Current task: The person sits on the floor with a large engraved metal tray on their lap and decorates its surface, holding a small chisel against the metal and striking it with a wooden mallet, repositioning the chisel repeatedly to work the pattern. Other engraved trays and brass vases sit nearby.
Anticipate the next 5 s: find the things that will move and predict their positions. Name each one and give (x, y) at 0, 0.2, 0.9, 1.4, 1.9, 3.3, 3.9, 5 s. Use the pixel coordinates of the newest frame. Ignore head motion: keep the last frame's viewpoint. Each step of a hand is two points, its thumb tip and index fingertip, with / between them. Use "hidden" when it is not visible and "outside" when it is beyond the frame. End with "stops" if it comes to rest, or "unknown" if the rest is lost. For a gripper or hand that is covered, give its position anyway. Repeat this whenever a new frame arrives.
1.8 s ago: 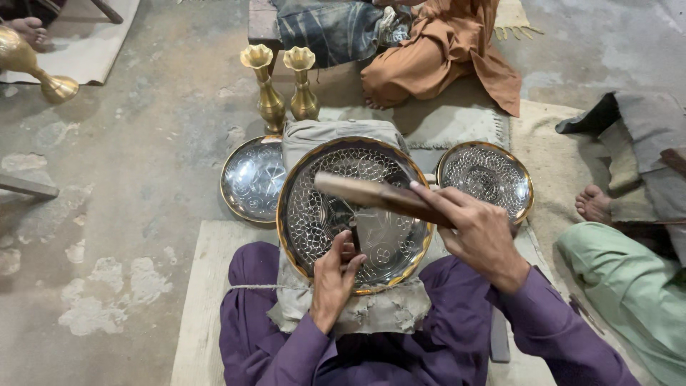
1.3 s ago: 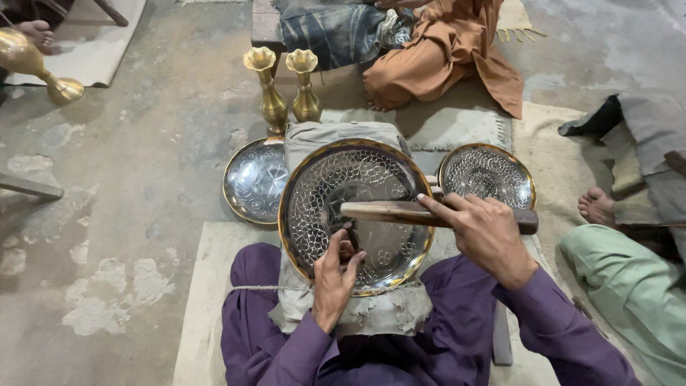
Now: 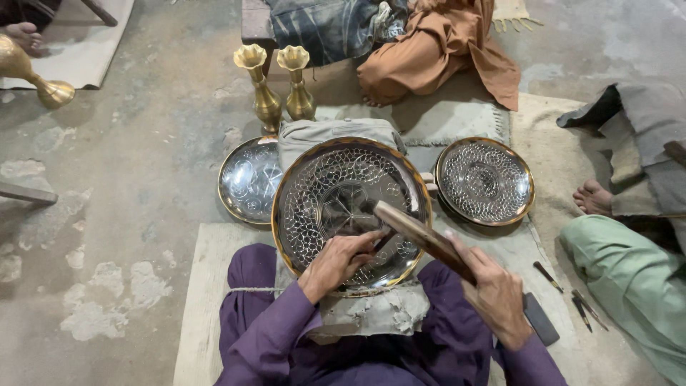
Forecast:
wooden mallet stick: (437, 246) (463, 263) (433, 279) (434, 263) (424, 240) (400, 204) (391, 206) (437, 233)
small dark metal chisel: (383, 240) (385, 246) (392, 256) (386, 250) (378, 240) (349, 232) (348, 231) (378, 242)
left hand: (373, 259)/(383, 229) (372, 263)/(387, 233) (375, 267)/(400, 249) (370, 263)/(388, 240) (366, 257)/(374, 229) (356, 247)/(347, 223) (355, 247)/(343, 222) (366, 259)/(381, 229)
right hand: (461, 276)/(453, 231) (456, 280)/(460, 247) (446, 309)/(458, 283) (447, 302)/(452, 268) (452, 274)/(439, 227) (432, 230)/(413, 187) (421, 212)/(381, 182) (449, 257)/(446, 229)

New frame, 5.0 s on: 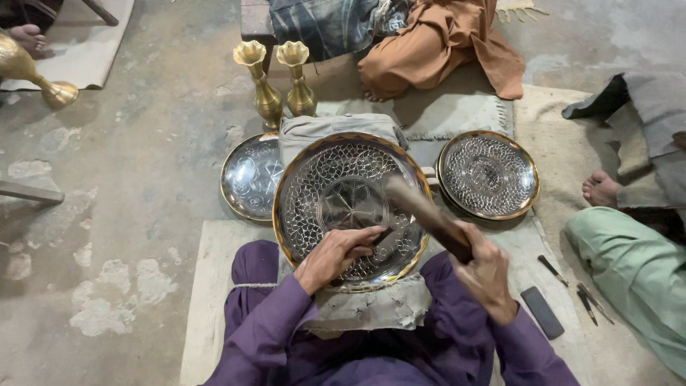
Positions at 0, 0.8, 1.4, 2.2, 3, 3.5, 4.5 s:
wooden mallet stick: (439, 227) (442, 252) (458, 264) (446, 213) (413, 221) (439, 210) (448, 260)
small dark metal chisel: (381, 237) (389, 242) (388, 246) (366, 230) (366, 232) (354, 223) (387, 246)
left hand: (369, 254)/(383, 223) (376, 254)/(396, 233) (376, 253)/(395, 234) (362, 247)/(363, 219) (360, 252)/(361, 223) (353, 241)/(352, 215) (369, 253)/(390, 236)
right hand: (452, 251)/(449, 223) (452, 286)/(460, 261) (445, 283)/(455, 263) (449, 244)/(453, 202) (450, 236)/(424, 196) (448, 247)/(454, 203) (442, 279)/(452, 258)

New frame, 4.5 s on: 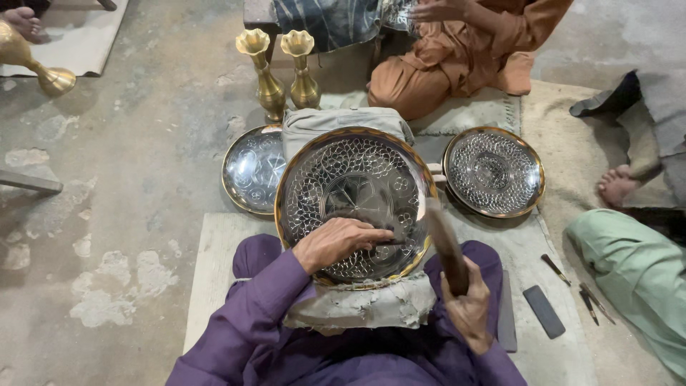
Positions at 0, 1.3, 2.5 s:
wooden mallet stick: (450, 257) (381, 186) (377, 178)
small dark metal chisel: (390, 242) (352, 218) (353, 218)
left hand: (372, 250)/(393, 232) (353, 235)/(346, 208) (359, 236)/(348, 208)
right hand: (444, 276)/(455, 256) (428, 207)/(401, 166) (431, 210)/(399, 166)

